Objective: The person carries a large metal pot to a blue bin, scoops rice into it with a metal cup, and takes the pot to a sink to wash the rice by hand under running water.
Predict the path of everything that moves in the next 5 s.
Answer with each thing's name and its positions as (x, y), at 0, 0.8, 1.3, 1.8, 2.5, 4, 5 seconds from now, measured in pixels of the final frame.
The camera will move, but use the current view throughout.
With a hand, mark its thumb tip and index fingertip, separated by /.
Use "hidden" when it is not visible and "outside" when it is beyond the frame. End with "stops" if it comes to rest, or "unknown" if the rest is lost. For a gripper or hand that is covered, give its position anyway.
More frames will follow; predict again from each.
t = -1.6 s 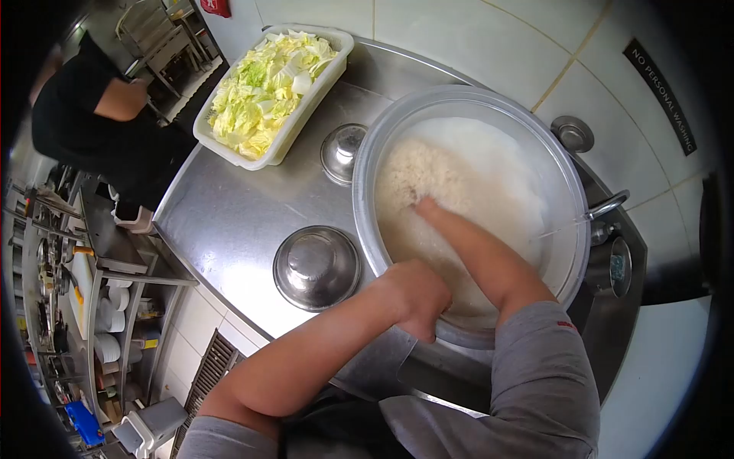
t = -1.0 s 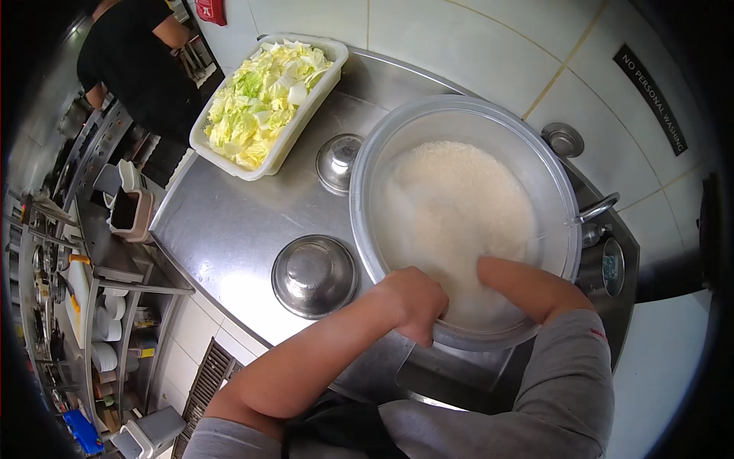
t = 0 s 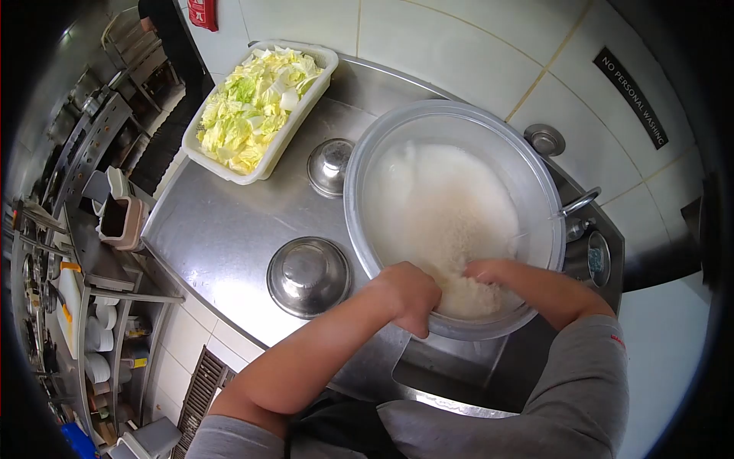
right hand: (467, 280)/(458, 278) (473, 199)/(483, 191) (410, 277)/(410, 273) (454, 208)/(462, 204) (415, 198)/(425, 191) (476, 234)/(479, 221) (492, 247)/(493, 248)

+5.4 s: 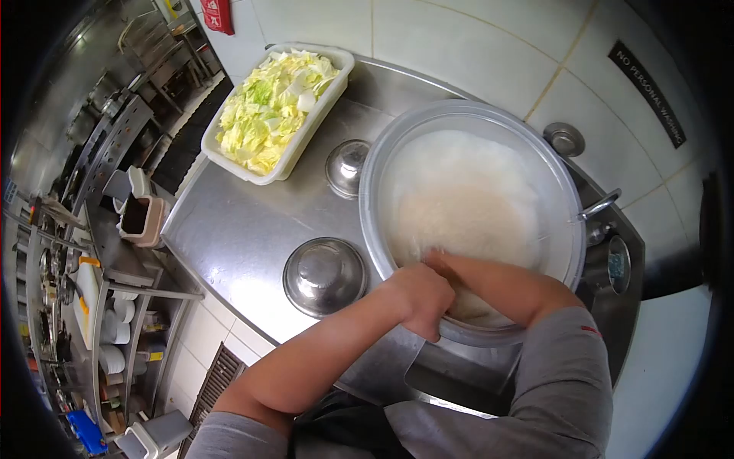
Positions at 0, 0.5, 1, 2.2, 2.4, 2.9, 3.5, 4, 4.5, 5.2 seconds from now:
right hand: (419, 263)/(420, 259) (486, 220)/(492, 215) (422, 235)/(426, 223) (416, 216)/(419, 208) (471, 184)/(477, 178) (464, 296)/(464, 291) (480, 198)/(490, 194) (425, 252)/(426, 239) (500, 198)/(510, 195) (417, 220)/(420, 219)

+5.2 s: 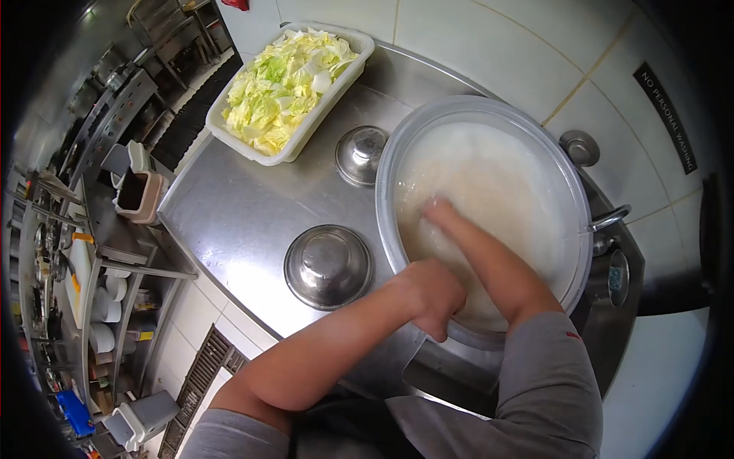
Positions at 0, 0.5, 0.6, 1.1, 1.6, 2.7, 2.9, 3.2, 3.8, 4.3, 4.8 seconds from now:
left hand: (434, 327)/(442, 311) (438, 333)/(460, 306) (439, 338)/(458, 308) (446, 292)/(436, 268) (420, 264)/(414, 249) (461, 169)/(440, 161) (473, 171)/(462, 169) (504, 170)/(506, 180) (516, 179)/(522, 196) (468, 162)/(457, 152) (490, 166)/(493, 173)
right hand: (424, 214)/(428, 213) (519, 209)/(520, 195) (526, 218)/(527, 207) (546, 223)/(545, 218) (551, 216)/(551, 212) (529, 212)/(526, 223) (510, 190)/(496, 196) (515, 182)/(496, 176) (519, 176)/(498, 175) (537, 202)/(527, 207) (503, 186)/(488, 181)

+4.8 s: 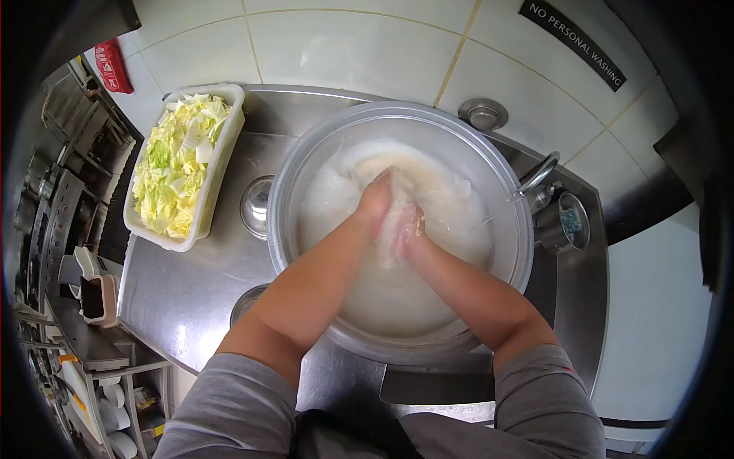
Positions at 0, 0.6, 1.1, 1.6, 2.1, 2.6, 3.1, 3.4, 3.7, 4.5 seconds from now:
left hand: (387, 172)/(395, 176) (400, 169)/(410, 185) (364, 222)/(360, 221) (419, 201)/(419, 208) (421, 177)/(432, 192) (371, 206)/(359, 200) (418, 229)/(411, 239) (430, 185)/(436, 195) (423, 175)/(431, 186) (352, 227)/(349, 222)
right hand: (409, 187)/(393, 187) (400, 176)/(390, 177) (427, 196)/(435, 184) (417, 206)/(399, 217) (428, 179)/(411, 180) (429, 212)/(435, 206) (420, 240)/(410, 247) (430, 180)/(411, 184) (425, 175)/(404, 180) (433, 193)/(443, 192)

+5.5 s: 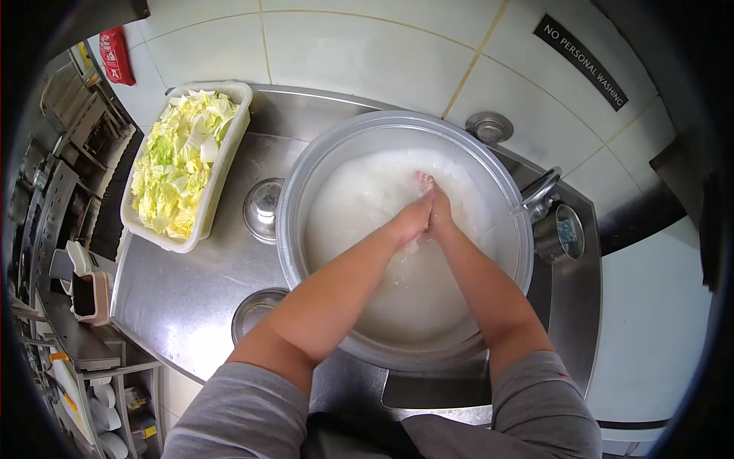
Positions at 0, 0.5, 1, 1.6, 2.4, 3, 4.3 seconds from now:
large metal pot: (405, 240) (405, 240) (405, 240) (421, 245) (423, 241) (431, 271) (399, 383)
left hand: (429, 197)/(427, 198) (370, 227)/(363, 223) (355, 226)/(347, 213) (334, 255)/(333, 246) (300, 246)/(278, 229) (340, 338)/(326, 324) outside/(311, 456)
right hand: (425, 178)/(418, 177) (467, 211)/(464, 195) (504, 251)/(501, 247) (418, 336)/(424, 339) (447, 320)/(460, 303) (533, 272)/(529, 249) (522, 333)/(515, 323)

